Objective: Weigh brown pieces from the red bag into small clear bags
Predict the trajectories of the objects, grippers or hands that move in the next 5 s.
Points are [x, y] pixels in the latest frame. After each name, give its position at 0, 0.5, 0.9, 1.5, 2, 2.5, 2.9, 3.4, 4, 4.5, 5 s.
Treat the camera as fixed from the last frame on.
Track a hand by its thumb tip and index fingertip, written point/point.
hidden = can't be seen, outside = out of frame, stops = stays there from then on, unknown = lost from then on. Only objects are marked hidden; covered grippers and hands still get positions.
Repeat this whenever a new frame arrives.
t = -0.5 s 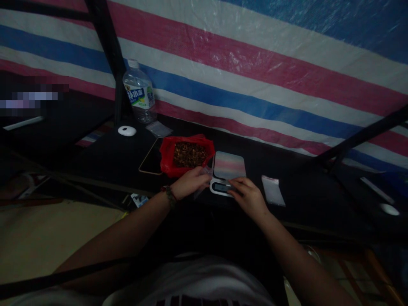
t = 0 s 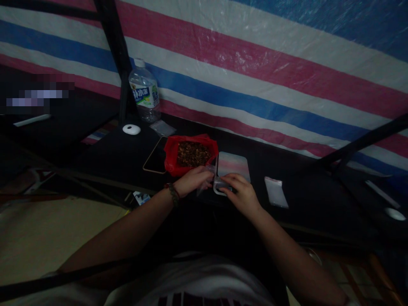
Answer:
small clear plastic scoop: [221, 184] [251, 193] [244, 191] [241, 191] [241, 192] [234, 190] [229, 188] [221, 186] [265, 189] [268, 192] [251, 195]
right hand: [224, 187]/[220, 178] [254, 198]/[249, 188] [246, 196]/[242, 186] [243, 196]/[239, 185] [243, 196]/[238, 186] [238, 194]/[233, 185] [232, 192]/[227, 183] [223, 189]/[220, 180] [266, 193]/[265, 186] [270, 196]/[265, 188] [253, 200]/[248, 191]

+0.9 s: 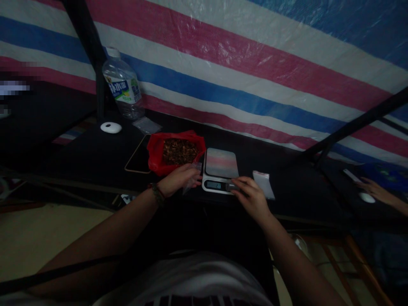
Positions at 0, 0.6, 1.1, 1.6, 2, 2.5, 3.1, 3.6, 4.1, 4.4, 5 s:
small clear plastic scoop: [231, 186] [229, 186] [229, 187] [222, 185] [217, 184] [209, 182] [253, 183] [255, 185] [238, 189] [233, 188] [227, 187]
right hand: [234, 191]/[229, 181] [231, 191]/[226, 181] [231, 191]/[226, 182] [226, 189]/[221, 180] [220, 188]/[215, 179] [211, 186]/[207, 177] [254, 186]/[253, 180] [257, 189]/[253, 181] [241, 194]/[236, 186] [236, 194]/[231, 185] [230, 193]/[224, 184]

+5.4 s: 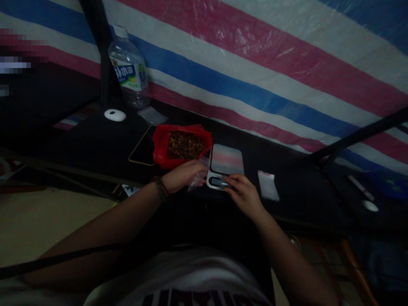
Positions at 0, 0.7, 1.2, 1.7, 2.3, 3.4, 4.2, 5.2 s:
small clear plastic bag: [198, 174] [196, 173] [194, 172] [194, 172] [196, 171] [195, 169] [203, 168] [180, 146]
small clear plastic scoop: [224, 183] [227, 178] [256, 179] [253, 182] [242, 181] [235, 169] [236, 159] [236, 159]
left hand: [210, 168]/[212, 167] [206, 166]/[208, 166] [204, 165]/[203, 163] [205, 166]/[203, 165] [209, 166]/[208, 165] [206, 163]/[206, 161] [211, 175]/[213, 166] [191, 151]/[184, 142]
right hand: [227, 189]/[222, 179] [228, 183]/[226, 174] [255, 181]/[257, 174] [256, 188]/[254, 176] [245, 187]/[241, 177] [233, 178]/[237, 162] [235, 161]/[245, 145] unknown

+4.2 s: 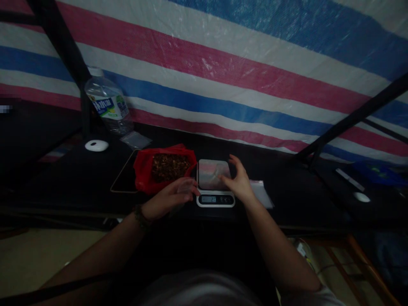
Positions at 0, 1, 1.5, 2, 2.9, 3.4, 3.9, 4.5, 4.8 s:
small clear plastic bag: [186, 190] [158, 173] [165, 178] [171, 186] [191, 176] [182, 160] [175, 161] [169, 157] [167, 156]
small clear plastic scoop: [217, 177] [217, 177] hidden hidden [224, 175] [199, 163] [185, 164] stops
left hand: [193, 197]/[196, 186] [169, 176]/[162, 168] [173, 183]/[171, 180] [182, 199]/[180, 186] [199, 183]/[196, 174] [183, 166]/[182, 161] [179, 167]/[178, 163] [178, 163]/[177, 157] [177, 162]/[175, 157]

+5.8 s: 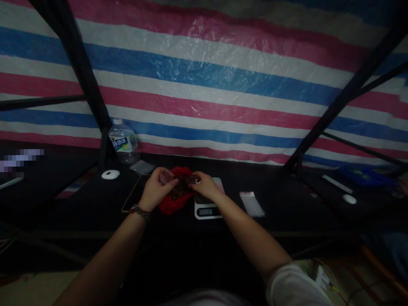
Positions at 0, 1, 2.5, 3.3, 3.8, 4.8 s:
small clear plastic bag: [166, 178] [204, 208] [199, 205] [193, 197] [194, 197] [151, 180]
small clear plastic scoop: [193, 180] [213, 186] [213, 186] [211, 184] [207, 193] [189, 181]
left hand: [177, 180]/[170, 176] [205, 213]/[207, 207] [207, 215]/[207, 194] [205, 205]/[200, 194] [205, 204]/[200, 193] [163, 182]/[154, 180]
right hand: [191, 186]/[190, 176] [207, 210]/[203, 215] [202, 206]/[196, 204] [210, 190]/[210, 182] [205, 201]/[203, 190] [189, 185]/[186, 176]

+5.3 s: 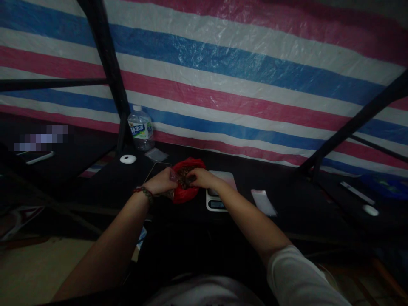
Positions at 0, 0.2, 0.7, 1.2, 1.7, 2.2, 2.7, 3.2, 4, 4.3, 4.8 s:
small clear plastic bag: [172, 181] [173, 181] [168, 176] [168, 177] [172, 178] [170, 177] [165, 173] [169, 171] [168, 173] [173, 169] [204, 187]
small clear plastic scoop: [189, 178] [187, 177] [187, 176] [185, 173] [189, 173] [183, 169] [185, 171] [193, 169] [195, 169] [199, 168] [228, 177]
left hand: [177, 185]/[176, 179] [180, 183]/[178, 179] [174, 178]/[172, 173] [175, 176]/[173, 172] [179, 178]/[177, 175] [178, 176]/[176, 172] [175, 171]/[173, 169] [180, 169]/[175, 166] [179, 169]/[175, 167] [184, 170]/[180, 166] [213, 194]/[211, 186]
right hand: [191, 185]/[185, 180] [188, 184]/[184, 178] [188, 182]/[184, 176] [184, 181]/[181, 172] [192, 177]/[189, 175] [180, 176]/[180, 175] [187, 178]/[186, 169] [193, 177]/[191, 162] [193, 174]/[191, 164] [198, 173]/[196, 162] [225, 182]/[225, 172]

